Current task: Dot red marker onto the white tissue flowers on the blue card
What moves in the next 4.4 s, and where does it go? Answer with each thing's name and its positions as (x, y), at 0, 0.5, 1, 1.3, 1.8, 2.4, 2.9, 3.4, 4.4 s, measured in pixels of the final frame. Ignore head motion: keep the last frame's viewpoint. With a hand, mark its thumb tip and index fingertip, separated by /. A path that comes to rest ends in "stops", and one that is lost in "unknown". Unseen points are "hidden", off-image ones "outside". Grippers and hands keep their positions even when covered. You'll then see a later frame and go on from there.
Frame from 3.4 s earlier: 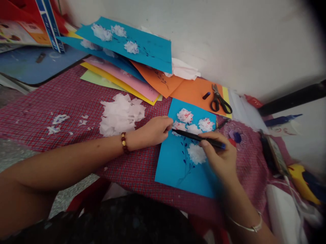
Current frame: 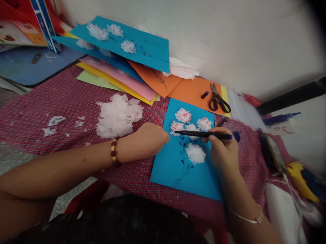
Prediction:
black marker pen with blue end: (204, 134) (217, 132) (314, 148) (283, 153) (263, 154) (275, 154) (220, 132) (206, 131) (214, 128)
right hand: (209, 135)/(211, 132) (223, 134)/(226, 131) (324, 152)/(324, 147) (298, 155)/(290, 156) (273, 154)/(269, 153) (296, 156)/(284, 160) (234, 128)/(228, 131) (214, 126)/(210, 129) (223, 123)/(218, 126)

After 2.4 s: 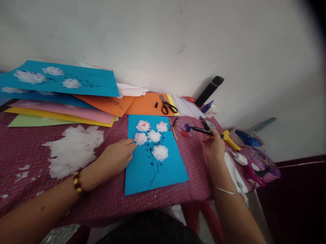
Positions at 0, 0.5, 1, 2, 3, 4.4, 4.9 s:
black marker pen with blue end: (206, 131) (168, 130) (160, 133) (165, 128) (174, 127) (173, 126) (170, 129)
right hand: (213, 129)/(211, 133) (174, 124)/(172, 127) (163, 128)/(163, 131) (168, 124)/(168, 126) (177, 122)/(177, 126) (174, 126)/(173, 125) (172, 127)/(171, 126)

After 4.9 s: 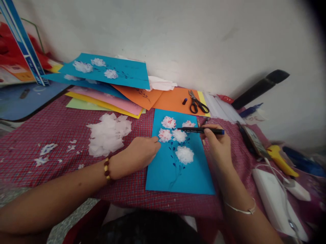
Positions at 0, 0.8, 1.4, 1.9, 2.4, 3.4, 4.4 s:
black marker pen with blue end: (201, 130) (199, 133) (197, 137) (208, 136) (212, 132) hidden (213, 132)
right hand: (204, 129)/(203, 128) (206, 133)/(204, 131) (201, 136)/(200, 134) (210, 135)/(209, 133) (216, 131)/(215, 130) unknown

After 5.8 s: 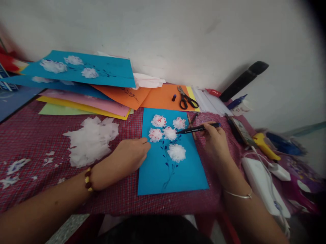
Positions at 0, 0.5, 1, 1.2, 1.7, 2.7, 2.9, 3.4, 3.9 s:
black marker pen with blue end: (198, 129) (196, 130) (194, 132) (194, 131) (237, 125) (222, 127) (201, 129) (195, 128) (194, 127)
right hand: (204, 124)/(206, 126) (203, 125)/(203, 126) (199, 130)/(198, 128) (198, 129)/(197, 128) (242, 122)/(241, 122) (230, 124)/(229, 126) (209, 127)/(208, 126) (200, 126)/(200, 126) (200, 126)/(200, 125)

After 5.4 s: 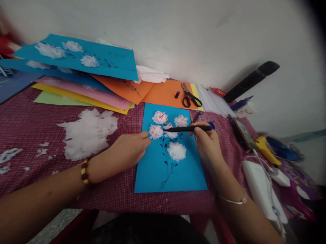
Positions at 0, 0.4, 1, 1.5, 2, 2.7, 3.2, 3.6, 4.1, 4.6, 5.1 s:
black marker pen with blue end: (188, 129) (196, 127) (195, 133) (203, 131) (196, 132) (200, 132) (203, 128) (203, 129) (206, 128) (204, 125) (200, 135)
right hand: (194, 128)/(193, 125) (201, 126)/(200, 124) (201, 131)/(202, 128) (206, 130)/(206, 128) (201, 131)/(201, 129) (205, 128)/(205, 128) (208, 127)/(208, 126) (208, 127)/(208, 126) (211, 124)/(211, 126) (212, 128)/(207, 129) (203, 138)/(198, 134)

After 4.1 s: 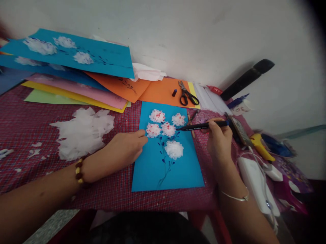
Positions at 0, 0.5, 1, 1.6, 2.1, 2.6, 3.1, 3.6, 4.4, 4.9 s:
black marker pen with blue end: (203, 126) (200, 122) (197, 132) (203, 130) (194, 124) (186, 126) (183, 131) (188, 130) (234, 126) (192, 131)
right hand: (208, 122)/(208, 123) (209, 126)/(203, 126) (199, 136)/(195, 132) (204, 132)/(201, 129) (195, 126)/(196, 123) (188, 128)/(189, 124) (182, 134)/(183, 129) (185, 133)/(188, 128) (242, 121)/(242, 123) (193, 135)/(194, 129)

